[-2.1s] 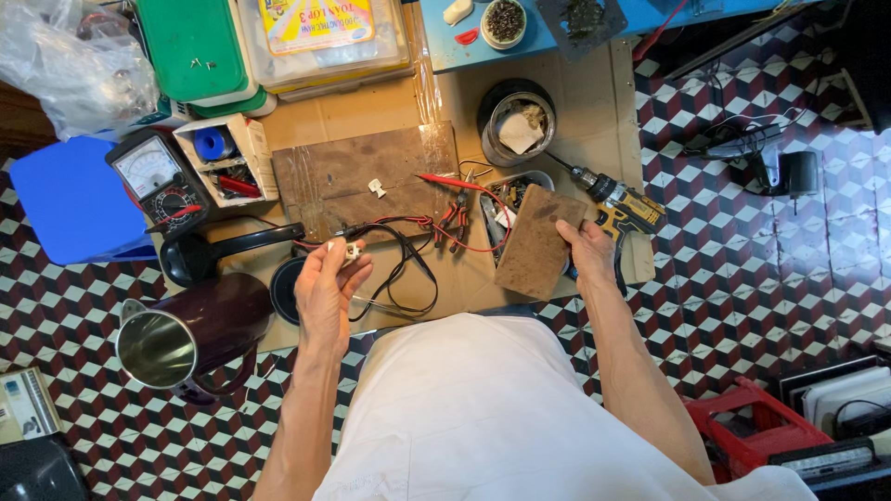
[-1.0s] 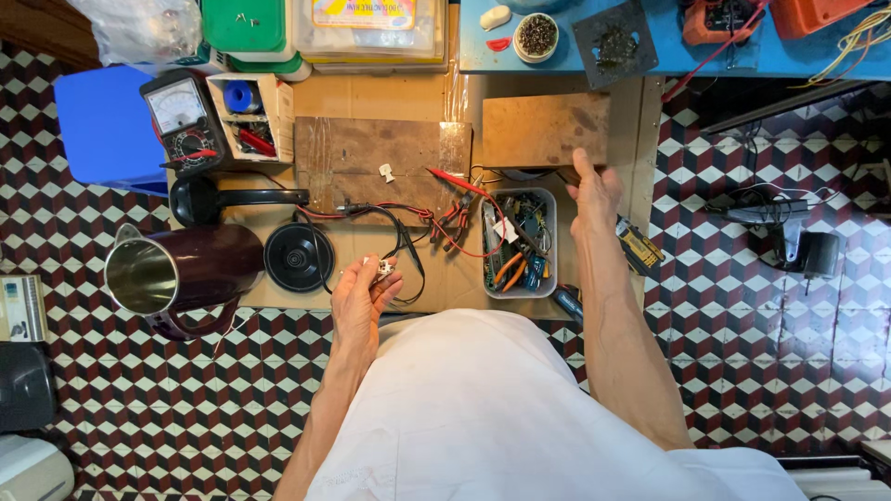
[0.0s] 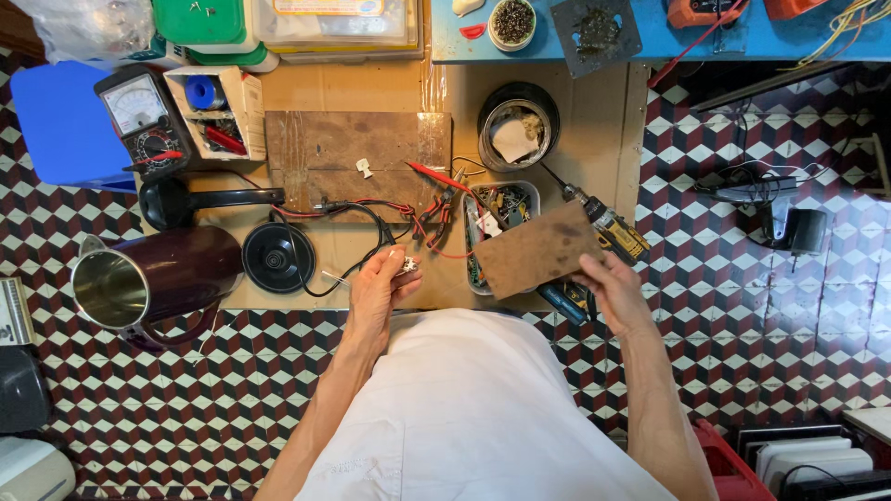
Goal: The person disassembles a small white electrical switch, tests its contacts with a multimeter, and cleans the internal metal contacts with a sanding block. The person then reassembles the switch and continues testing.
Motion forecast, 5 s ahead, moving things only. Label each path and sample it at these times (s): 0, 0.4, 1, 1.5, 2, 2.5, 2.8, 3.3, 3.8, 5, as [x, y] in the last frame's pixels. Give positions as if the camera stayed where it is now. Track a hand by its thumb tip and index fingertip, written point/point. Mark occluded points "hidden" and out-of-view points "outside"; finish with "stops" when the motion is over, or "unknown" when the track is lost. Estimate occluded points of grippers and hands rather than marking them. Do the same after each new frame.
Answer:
small white electrical switch: [408, 264] [409, 269] [374, 298] [354, 289] [378, 221] [386, 177] [366, 171] [333, 99] [351, 67] [401, 43]
folded piece of sandpaper: [514, 141] [514, 141] [508, 138] [517, 132] [528, 134] [446, 201] [405, 147] [396, 111] [422, 81] [418, 66]
left hand: [395, 253]/[404, 249] [397, 257]/[406, 251] [360, 292]/[369, 283] [338, 285]/[350, 274] [370, 214]/[377, 188] [396, 186]/[412, 157] [362, 142]/[384, 143] [357, 95]/[368, 81] [380, 60]/[391, 65] [386, 45]/[388, 46]
right hand: [583, 258]/[577, 249] [578, 223]/[586, 218] [498, 154]/[524, 140] [527, 144]/[534, 138] [534, 145]/[531, 134] [452, 203]/[457, 197] [437, 132]/[416, 129] [403, 101]/[409, 91] [397, 63]/[401, 51] [404, 35]/[405, 35]

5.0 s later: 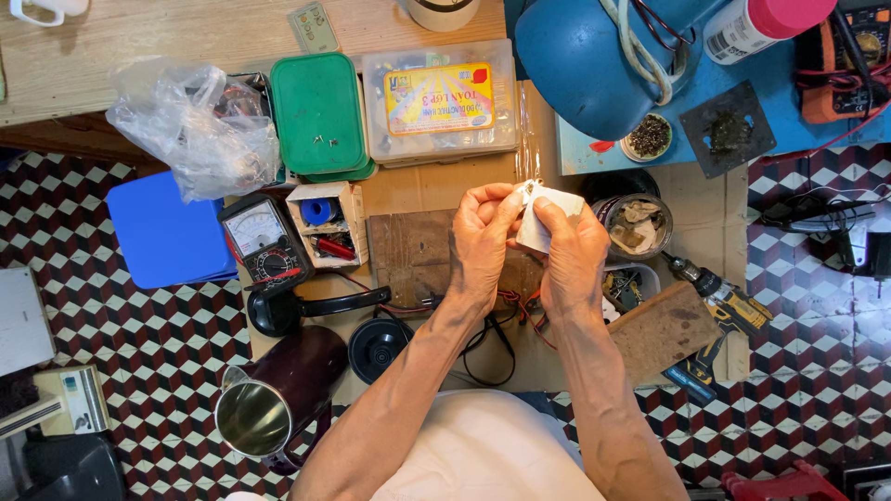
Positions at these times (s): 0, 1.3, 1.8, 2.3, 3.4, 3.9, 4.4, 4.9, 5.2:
small white electrical switch: [526, 192] [520, 204] [524, 212] [525, 212] [531, 214] [531, 216] stops
folded piece of sandpaper: [548, 217] [550, 227] [553, 234] [551, 237] [555, 240] stops
left hand: [514, 197]/[509, 190] [517, 218]/[515, 195] [522, 225]/[521, 191] [520, 227]/[520, 193] [526, 228]/[526, 196] [523, 232]/[525, 200] stops
right hand: [545, 201]/[538, 193] [534, 212]/[534, 211] [536, 218]/[538, 219] [536, 220]/[537, 221] [542, 224]/[543, 224] [541, 223]/[540, 222] [540, 225]/[548, 232] [531, 232]/[542, 236] [535, 228]/[540, 233]

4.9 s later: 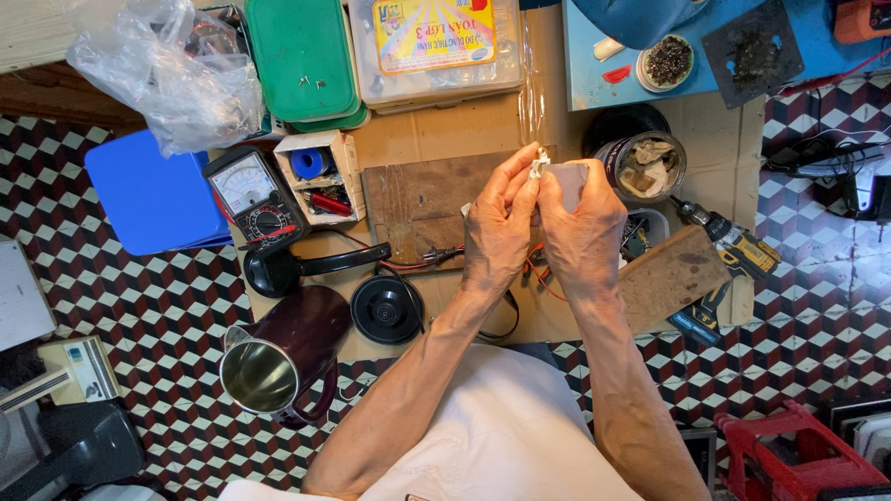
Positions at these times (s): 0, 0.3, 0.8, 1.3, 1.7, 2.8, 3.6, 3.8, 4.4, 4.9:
small white electrical switch: [539, 164] [541, 162] [541, 161] [531, 168] [515, 172] [517, 182] [508, 181] [506, 178] [521, 175] [517, 181]
folded piece of sandpaper: [565, 186] [570, 189] [572, 190] [569, 189] [574, 190] [595, 184] [562, 188] [554, 196] [539, 209] [539, 214]
left hand: [533, 181]/[532, 148] [535, 181]/[535, 146] [538, 177]/[534, 144] [519, 174]/[523, 146] [521, 177]/[523, 147] [513, 188]/[523, 167] [507, 187]/[509, 166] [506, 186]/[511, 163] [509, 188]/[513, 160] [518, 200]/[516, 163]
right hand: [547, 174]/[558, 178] [551, 169]/[555, 175] [553, 173]/[553, 174] [556, 170]/[556, 171] [560, 178]/[561, 171] [576, 184]/[574, 185] [543, 195]/[546, 183] [543, 200]/[540, 192] [528, 206]/[528, 199] [525, 215]/[534, 213]

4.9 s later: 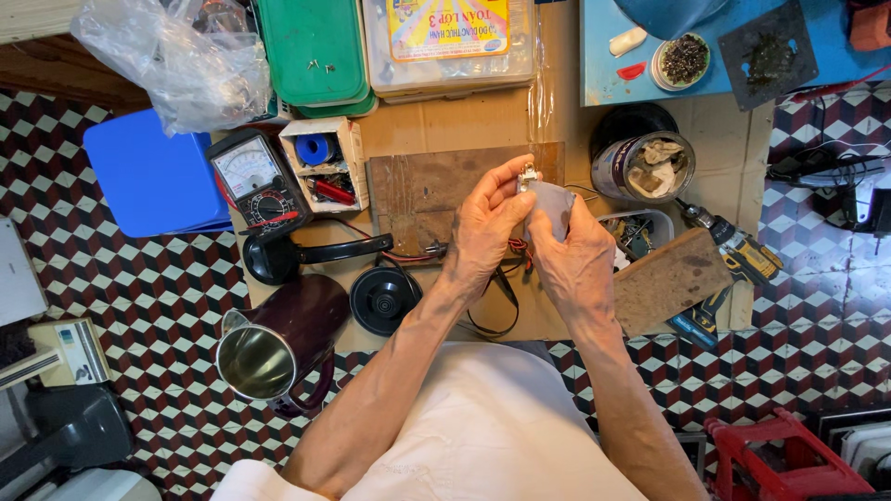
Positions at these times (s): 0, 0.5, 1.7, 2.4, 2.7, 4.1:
small white electrical switch: [528, 177] [519, 191] [537, 187] [525, 193] [527, 192] [513, 197]
folded piece of sandpaper: [550, 210] [527, 233] [528, 227] [492, 222] [513, 226] [499, 222]
left hand: [529, 196]/[527, 158] [511, 208]/[520, 178] [530, 245]/[528, 194] [506, 216]/[505, 195] [508, 234]/[511, 203] [496, 237]/[504, 207]
right hand: [536, 210]/[545, 210] [574, 196]/[550, 199] [554, 198]/[547, 184] [536, 198]/[526, 186] [538, 200]/[527, 188] [520, 207]/[509, 193]

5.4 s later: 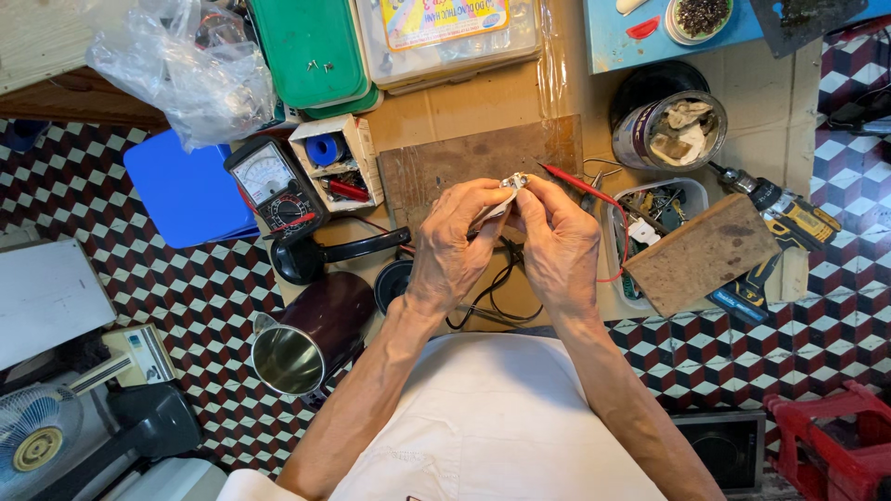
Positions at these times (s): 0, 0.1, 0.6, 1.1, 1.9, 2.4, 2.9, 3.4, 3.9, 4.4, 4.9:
small white electrical switch: [512, 182] [511, 182] [513, 183] [512, 183] [501, 185] [524, 169] [520, 133] [555, 94] [570, 65] stops
folded piece of sandpaper: [491, 212] [490, 215] [492, 206] [492, 211] [498, 225] [524, 225] [550, 177] [599, 119] [621, 76] [610, 77] [607, 81]
left hand: [502, 216]/[505, 191] [502, 219]/[503, 191] [497, 213]/[504, 194] [500, 218]/[507, 188] [511, 244]/[499, 198] [512, 219]/[520, 183] [519, 149]/[519, 128] [558, 115]/[556, 57] [574, 86]/[567, 36] [572, 83]/[564, 34] [569, 92]/[564, 43]
right hand: [521, 193]/[512, 177] [523, 193]/[514, 177] [524, 193]/[514, 177] [527, 193]/[512, 178] [531, 188]/[513, 173] [534, 179]/[523, 163] [552, 146]/[562, 116] [586, 110]/[591, 97] [601, 63]/[612, 60] [589, 66]/[596, 64] [584, 71]/[596, 62]

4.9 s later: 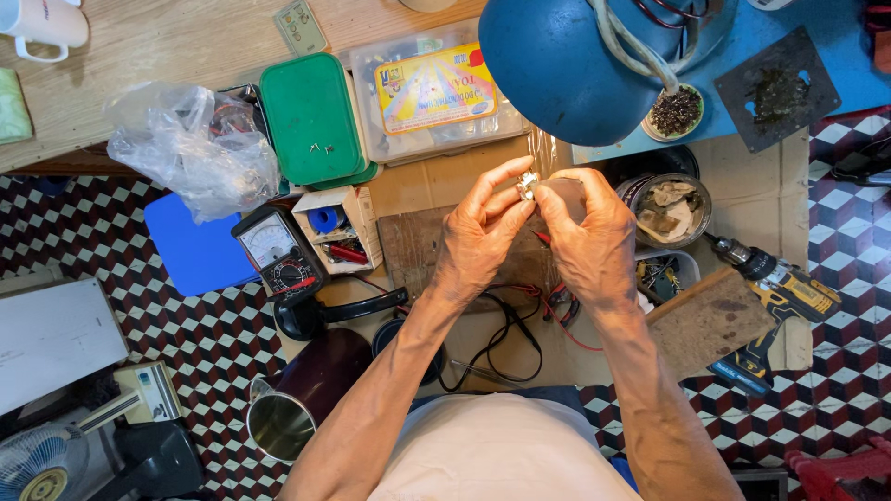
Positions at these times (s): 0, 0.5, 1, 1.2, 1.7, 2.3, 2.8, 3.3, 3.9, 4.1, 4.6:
small white electrical switch: [526, 185] [522, 194] [523, 196] [523, 195] [523, 206] [521, 216] [522, 218] [520, 215] [519, 215] [512, 213] [491, 229]
folded piece of sandpaper: [562, 199] [557, 205] [558, 206] [560, 206] [560, 213] [551, 219] [556, 214] [552, 232] [548, 234] [540, 235] [511, 257]
left hand: [529, 205]/[524, 162] [525, 213]/[522, 170] [524, 216]/[520, 172] [523, 215]/[519, 169] [518, 221]/[522, 174] [516, 224]/[521, 189] [516, 228]/[524, 194] [516, 228]/[519, 191] [514, 230]/[517, 195] [509, 229]/[512, 196] [474, 229]/[503, 212]
right hand: [540, 190]/[552, 181] [534, 198]/[543, 195] [533, 199]/[545, 192] [535, 201]/[545, 193] [535, 209]/[546, 197] [530, 216]/[544, 204] [532, 217]/[543, 211] [535, 218]/[536, 217] [531, 217]/[535, 219] [525, 229]/[525, 226] [497, 242]/[501, 237]

